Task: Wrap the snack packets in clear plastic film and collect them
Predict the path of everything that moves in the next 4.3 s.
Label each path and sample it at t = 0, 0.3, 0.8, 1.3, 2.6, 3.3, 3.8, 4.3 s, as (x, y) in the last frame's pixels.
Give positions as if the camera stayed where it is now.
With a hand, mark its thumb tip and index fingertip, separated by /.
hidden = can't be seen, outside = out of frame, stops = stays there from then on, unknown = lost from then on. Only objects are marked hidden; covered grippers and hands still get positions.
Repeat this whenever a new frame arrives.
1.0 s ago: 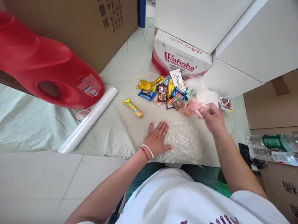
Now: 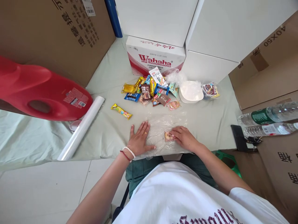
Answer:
small pink-orange snack packet: (173, 105) (173, 105) (188, 106) (168, 135) (165, 134) (168, 134) (168, 134) (165, 135)
left hand: (154, 145)/(150, 125) (155, 146)/(151, 125) (155, 147)/(151, 125) (155, 146)/(150, 124) (145, 143)/(149, 130) (146, 130)/(145, 131) (155, 151)/(163, 145) (160, 140)/(165, 136)
right hand: (174, 139)/(169, 133) (177, 110)/(171, 102) (187, 110)/(188, 105) (170, 143)/(167, 132) (169, 143)/(164, 129) (183, 132)/(179, 132) (169, 118)/(169, 109) (167, 134)/(160, 132)

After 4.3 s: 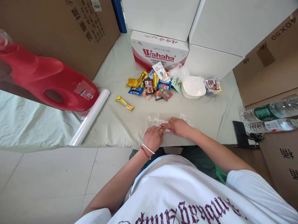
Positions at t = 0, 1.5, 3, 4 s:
pink snack packet: (166, 128) (173, 128) (219, 79) (219, 86)
small pink-orange snack packet: (166, 128) (172, 127) (219, 79) hidden
clear plastic film sheet: (167, 124) (174, 128) (218, 79) (218, 86)
left hand: (162, 132)/(166, 128) (167, 137)/(173, 128) (151, 132)/(154, 129) (152, 135)/(155, 131)
right hand: (168, 126)/(162, 124) (184, 126)/(184, 126) (220, 74)/(219, 74) (199, 91)/(194, 89)

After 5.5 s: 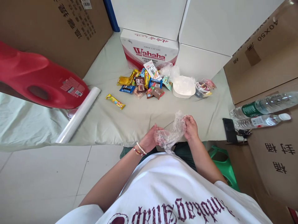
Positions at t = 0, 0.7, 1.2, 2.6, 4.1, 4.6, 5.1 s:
clear plastic film sheet: (171, 133) (172, 131) (178, 134) (162, 124) stops
left hand: (158, 125)/(164, 133) (170, 133)/(172, 131) (171, 128)/(168, 133) unknown
right hand: (184, 117)/(186, 118) (181, 115)/(182, 116) (177, 116)/(177, 117) (177, 112)/(178, 114) (153, 146)/(147, 136) (157, 148)/(152, 137) (170, 102)/(168, 101)

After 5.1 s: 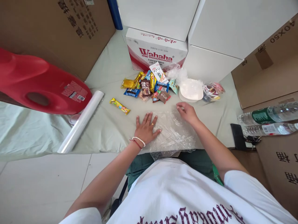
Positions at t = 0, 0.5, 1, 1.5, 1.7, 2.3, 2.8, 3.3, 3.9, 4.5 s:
brown snack packet with red ends: (163, 96) (175, 96) (167, 131) (171, 129) (165, 126) (165, 130) stops
mint green snack packet: (174, 86) (174, 86) (174, 86) (174, 86) (174, 86) (173, 84) (174, 118) (165, 128) (169, 127) (169, 131)
right hand: (178, 107)/(175, 105) (175, 102)/(178, 102) (171, 135)/(166, 127) (176, 133)/(171, 127) (173, 131)/(168, 125) (175, 90)/(173, 89) (183, 118)/(177, 117) (168, 134)/(162, 120) (170, 133)/(165, 121) (173, 134)/(171, 120)

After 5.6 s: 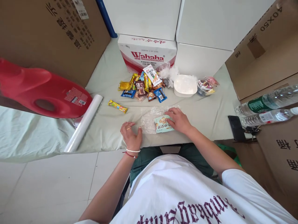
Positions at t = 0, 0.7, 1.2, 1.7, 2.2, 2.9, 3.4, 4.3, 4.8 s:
brown snack packet with red ends: hidden hidden hidden hidden hidden hidden hidden (175, 116) (205, 84)
mint green snack packet: (163, 124) (165, 125) (161, 125) (161, 127) (162, 126) (163, 128) (156, 127) (176, 112) (206, 81)
clear plastic film sheet: (155, 121) (162, 121) (163, 126) (163, 127) (166, 127) (168, 129) (157, 125) (175, 115) (205, 83)
left hand: (139, 127)/(135, 123) (164, 127)/(168, 122) (162, 129)/(166, 128) unknown
right hand: (167, 118)/(165, 114) (165, 111)/(167, 104) (165, 129)/(159, 123) (167, 133)/(157, 129) (165, 132)/(157, 129) (179, 130)/(181, 127) (163, 119)/(163, 120) (178, 114)/(177, 109) (214, 72)/(213, 72)

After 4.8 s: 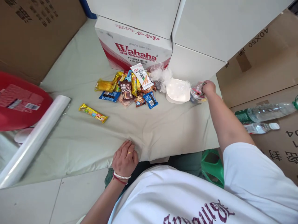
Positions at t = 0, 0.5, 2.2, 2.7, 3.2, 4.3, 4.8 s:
mint green snack packet: (200, 89) hidden (207, 88) stops
crumpled clear plastic film: hidden hidden (154, 146) (151, 118) (177, 88) (178, 94) (178, 94)
clear plastic film sheet: hidden hidden (180, 97) (185, 123) hidden (159, 144) (157, 144)
left hand: (133, 150)/(136, 144) (133, 151)/(137, 145) (158, 145)/(155, 144) (158, 114)/(153, 111) (179, 95)/(178, 84) (154, 144)/(152, 148) (139, 141)/(136, 143)
right hand: (208, 81)/(206, 80) (205, 78)/(205, 79) (182, 107)/(189, 99) (192, 127)/(192, 127) unknown

